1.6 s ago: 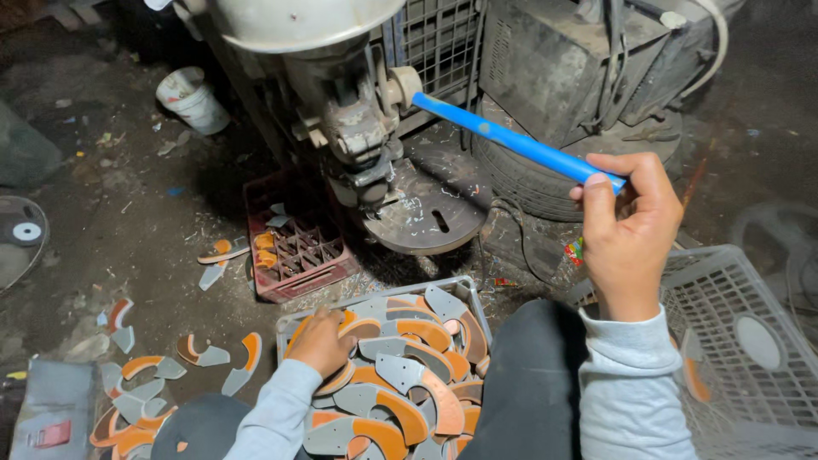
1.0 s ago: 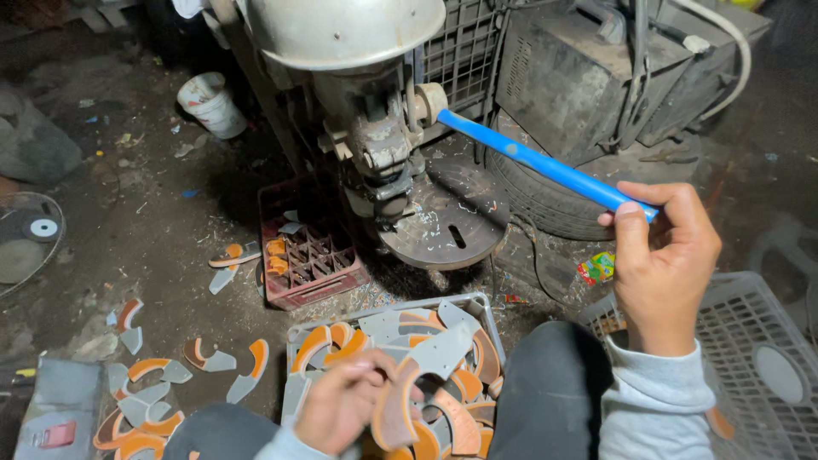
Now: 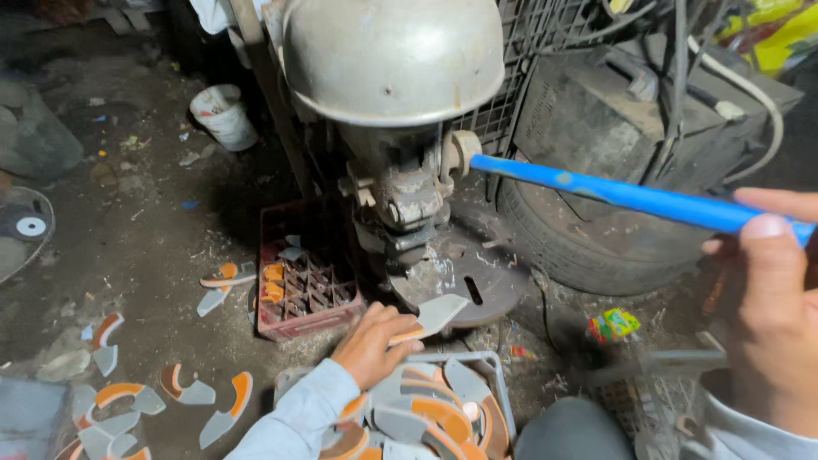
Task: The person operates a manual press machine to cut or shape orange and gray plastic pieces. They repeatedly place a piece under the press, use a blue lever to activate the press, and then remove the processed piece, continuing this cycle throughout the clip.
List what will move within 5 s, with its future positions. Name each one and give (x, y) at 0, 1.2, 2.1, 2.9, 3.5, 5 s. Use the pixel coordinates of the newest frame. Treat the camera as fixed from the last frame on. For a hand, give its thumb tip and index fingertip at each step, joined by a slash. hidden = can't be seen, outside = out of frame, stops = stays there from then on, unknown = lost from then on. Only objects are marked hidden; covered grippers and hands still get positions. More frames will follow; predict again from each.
blue press lever: (639, 198) hidden (565, 260) (549, 260) (530, 257) (579, 259)
curved orange and gray plastic piece: (417, 328) (381, 312) (376, 308) (377, 308) (376, 306) (397, 297)
left hand: (415, 350)/(412, 328) (380, 328)/(380, 319) (375, 325)/(377, 314) (376, 323)/(376, 309) (375, 324)/(376, 312) (396, 309)/(397, 300)

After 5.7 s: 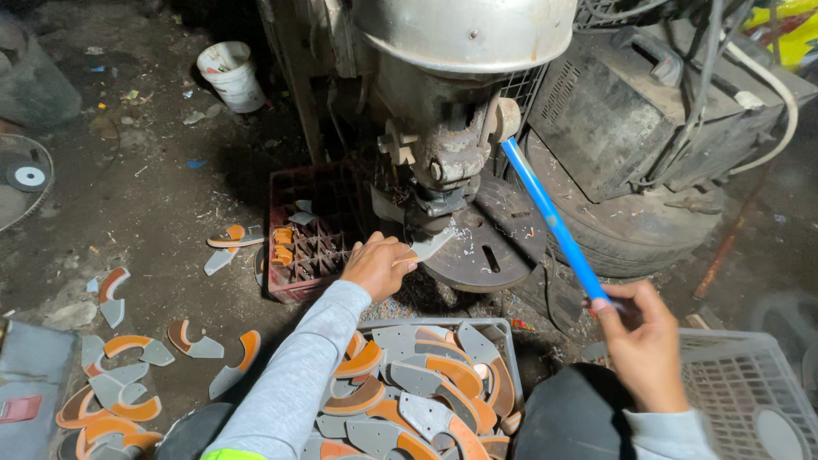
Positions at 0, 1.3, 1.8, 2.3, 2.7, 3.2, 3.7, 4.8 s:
blue press lever: (556, 225) (655, 184) (549, 226) (678, 147) (639, 201) (551, 233) (660, 180) (600, 211)
right hand: (602, 299)/(611, 293) (754, 236)/(752, 232) (587, 306)/(593, 295) (802, 156)/(787, 147) (733, 252)/(738, 246) (592, 311)/(597, 301) (769, 231)/(766, 227) (689, 280)/(680, 278)

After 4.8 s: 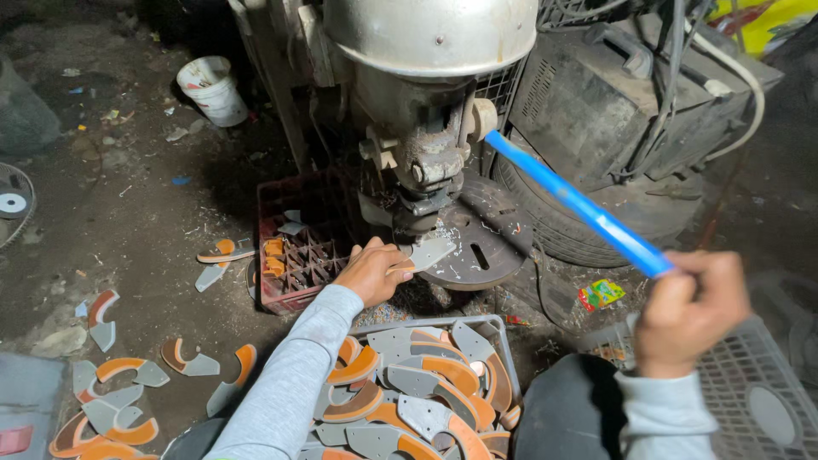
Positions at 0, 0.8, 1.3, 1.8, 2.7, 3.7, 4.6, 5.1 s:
blue press lever: (582, 204) (649, 141) (645, 139) (656, 132) (642, 149) (561, 218) (586, 203) (628, 159)
curved orange and gray plastic piece: (413, 259) (411, 264) (411, 278) (369, 261) (381, 261) (383, 259) (382, 259) (395, 255)
left hand: (408, 277)/(408, 266) (410, 284)/(409, 277) (406, 275)/(415, 294) (357, 269)/(363, 279) (377, 260)/(384, 268) (378, 258)/(385, 267) (378, 258)/(385, 267) (391, 255)/(397, 265)
right hand: (671, 267)/(662, 266) (764, 161)/(759, 147) (761, 150)/(750, 148) (770, 157)/(757, 142) (749, 164)/(736, 158) (615, 287)/(620, 276) (656, 259)/(659, 259) (724, 191)/(726, 191)

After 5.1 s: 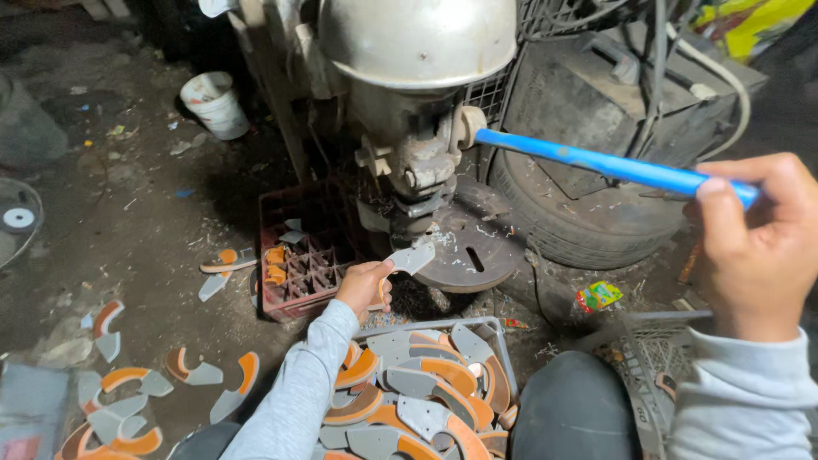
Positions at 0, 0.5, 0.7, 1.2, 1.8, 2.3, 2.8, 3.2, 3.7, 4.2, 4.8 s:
blue press lever: (616, 166) (595, 204) (550, 225) (603, 194) (577, 217) (606, 187) (557, 223) (534, 222) (569, 213) (617, 163) (607, 182)
curved orange and gray plastic piece: (394, 263) (404, 257) (406, 258) (405, 257) (405, 258) (401, 253) (404, 252) (406, 251) (407, 248) (402, 253) (401, 308)
left hand: (390, 263)/(396, 272) (400, 256)/(404, 271) (401, 256)/(406, 270) (401, 255)/(406, 267) (400, 254)/(404, 266) (395, 252)/(399, 264) (396, 249)/(400, 263) (397, 247)/(401, 261) (398, 246)/(401, 259) (392, 253)/(396, 266) (417, 325)/(404, 317)
right hand: (709, 195)/(710, 196) (671, 253)/(672, 253) (605, 297)/(609, 282) (691, 248)/(690, 241) (636, 270)/(639, 257) (701, 226)/(698, 222) (619, 292)/(621, 280) (579, 293)/(581, 281) (645, 276)/(640, 273) (728, 197)/(718, 199) (703, 212)/(693, 216)

